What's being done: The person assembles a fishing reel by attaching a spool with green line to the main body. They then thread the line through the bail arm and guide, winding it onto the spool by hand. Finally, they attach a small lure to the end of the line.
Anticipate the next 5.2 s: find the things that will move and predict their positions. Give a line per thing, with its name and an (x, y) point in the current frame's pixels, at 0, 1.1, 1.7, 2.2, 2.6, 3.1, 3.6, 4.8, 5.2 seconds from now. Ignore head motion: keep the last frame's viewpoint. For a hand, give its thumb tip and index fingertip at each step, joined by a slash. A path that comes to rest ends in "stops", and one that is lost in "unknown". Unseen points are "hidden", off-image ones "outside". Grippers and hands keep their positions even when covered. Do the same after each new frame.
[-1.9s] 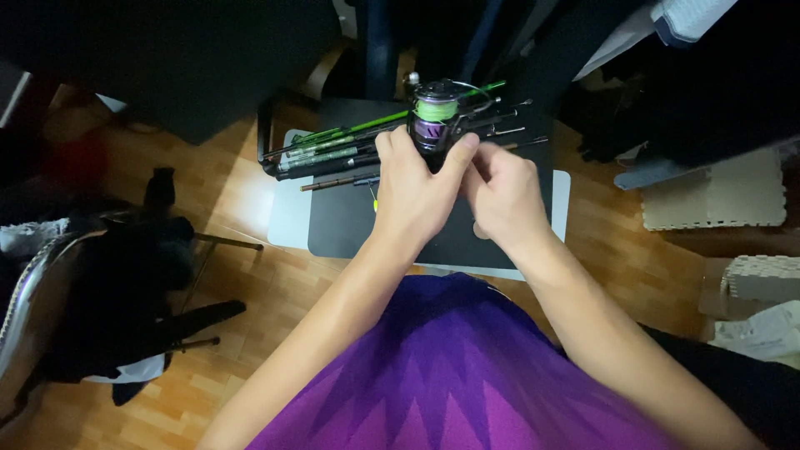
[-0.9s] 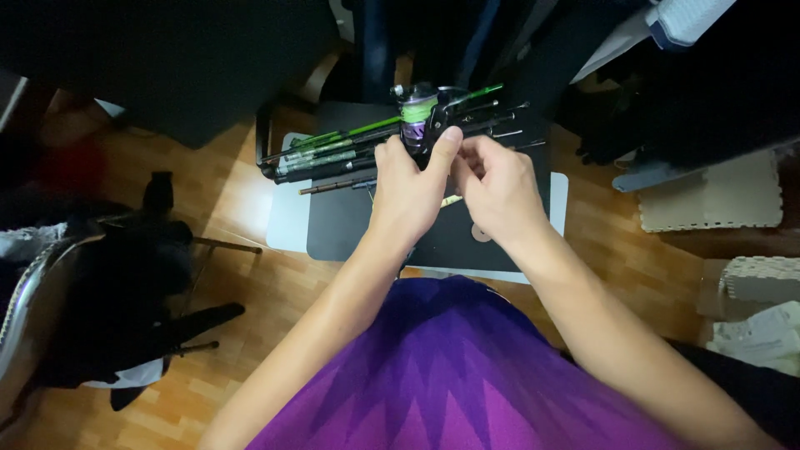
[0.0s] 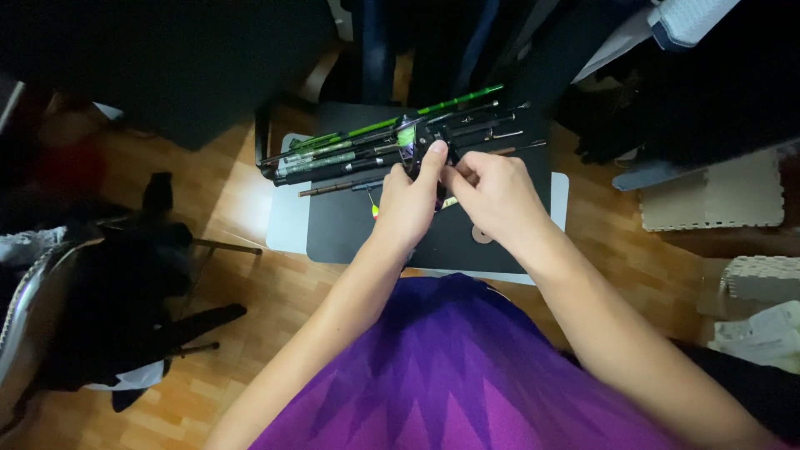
black and purple fishing reel with green line: (420, 148) (415, 159) (420, 155) (421, 158) (419, 159) (426, 162) (426, 158) (430, 169) (434, 170)
left hand: (439, 144)/(430, 181) (435, 155)/(427, 182) (436, 150)/(430, 175) (436, 153)/(438, 181) (431, 153)/(435, 182) (436, 155)/(442, 178) (437, 155)/(440, 185) (461, 189)/(452, 183) (455, 190)/(447, 179)
right hand: (449, 177)/(458, 187) (443, 178)/(448, 173) (448, 188)/(454, 173) (451, 187)/(447, 164) (453, 185)/(453, 167) (451, 183)/(460, 195) (453, 188)/(455, 170) (463, 188)/(462, 156) (465, 201)/(461, 179)

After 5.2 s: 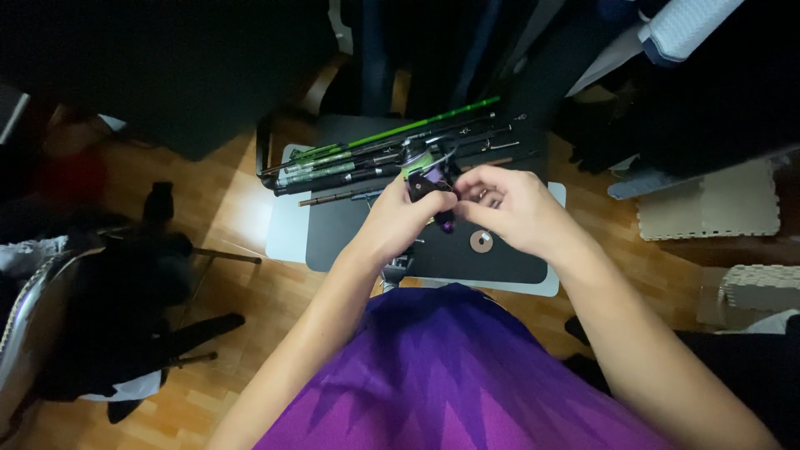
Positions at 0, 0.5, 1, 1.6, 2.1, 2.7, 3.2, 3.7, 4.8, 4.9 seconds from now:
black and purple fishing reel with green line: (428, 180) (422, 182) (417, 185) (429, 196) (435, 202) (419, 195) (420, 189) (419, 192) (388, 183) (385, 176)
left hand: (448, 199)/(441, 188) (441, 194)/(440, 201) (436, 193)/(435, 204) (455, 221)/(404, 197) (460, 212)/(446, 196) (445, 207)/(397, 190) (440, 204)/(397, 181) (432, 215)/(397, 183) (399, 206)/(370, 172) (401, 197)/(367, 164)
right hand: (458, 210)/(454, 188) (454, 216)/(449, 196) (440, 213)/(443, 203) (453, 175)/(441, 163) (459, 172)/(442, 168) (440, 200)/(447, 201) (456, 180)/(456, 187) (452, 176)/(450, 190) (465, 226)/(461, 240) (454, 243)/(447, 252)

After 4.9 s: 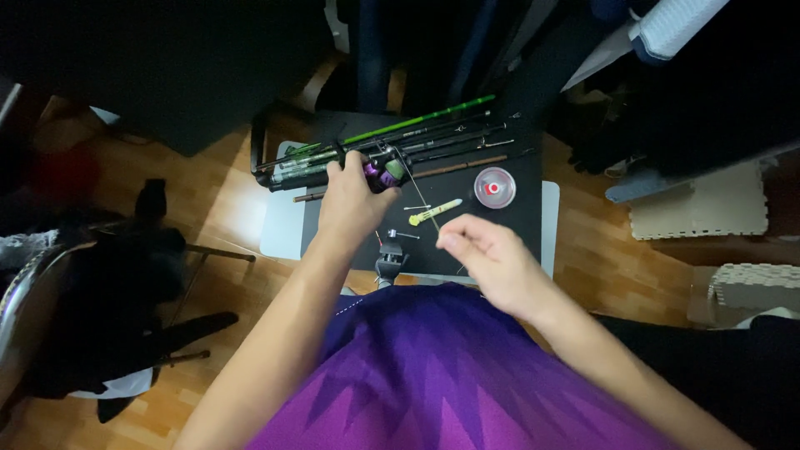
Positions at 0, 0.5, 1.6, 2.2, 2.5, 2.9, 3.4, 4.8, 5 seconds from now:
black and purple fishing reel with green line: (381, 172) (414, 169) (426, 120) (433, 138) (425, 135) (438, 121) (470, 155) (474, 165) (466, 165)
left hand: (397, 194)/(363, 161) (428, 192)/(401, 157) (434, 154)/(405, 94) (437, 169)/(426, 113) (445, 162)/(408, 112) (464, 145)/(446, 118) (453, 186)/(460, 119) (456, 196)/(464, 133) (446, 197)/(455, 136)
right hand: (449, 239)/(441, 248) (446, 246)/(447, 244) (468, 137)/(454, 128) (459, 131)/(458, 132) (465, 172)/(458, 156) (493, 142)/(485, 137) (507, 120)/(503, 124) (503, 135)/(500, 143) (496, 148)/(492, 154)

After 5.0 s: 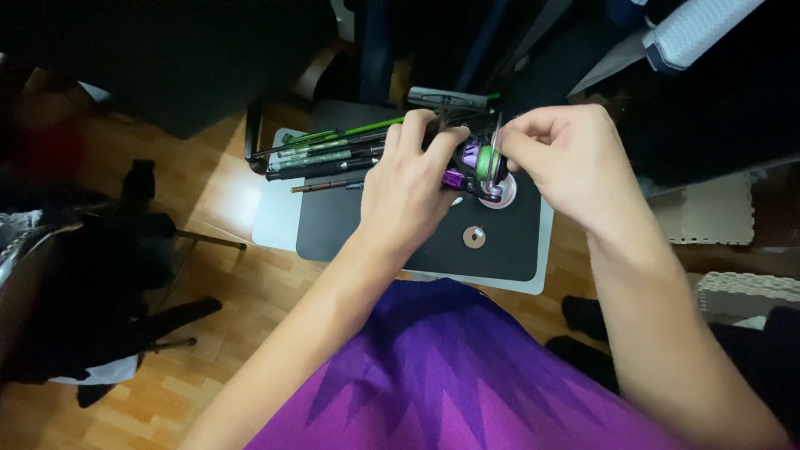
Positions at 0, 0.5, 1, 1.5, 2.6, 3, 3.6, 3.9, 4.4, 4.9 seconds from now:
black and purple fishing reel with green line: (474, 159) (443, 128) (465, 148) (446, 144) (455, 144) (450, 116) (519, 119) (497, 103) (445, 93) (413, 156)
left hand: (452, 192)/(464, 129) (459, 157)/(426, 106) (474, 185)/(457, 119) (442, 182)/(431, 118) (470, 174)/(468, 141) (478, 142)/(434, 101) (488, 105)/(457, 87) (459, 69)/(450, 108) (419, 109)/(425, 140) (390, 173)/(402, 201)
right hand: (505, 142)/(500, 148) (496, 156)/(487, 155) (521, 114)/(519, 123) (479, 154)/(479, 155) (488, 143)/(471, 125) (522, 104)/(480, 88) (520, 90)/(500, 99) (502, 105)/(494, 95) (480, 179)/(484, 174) (471, 174)/(471, 160)

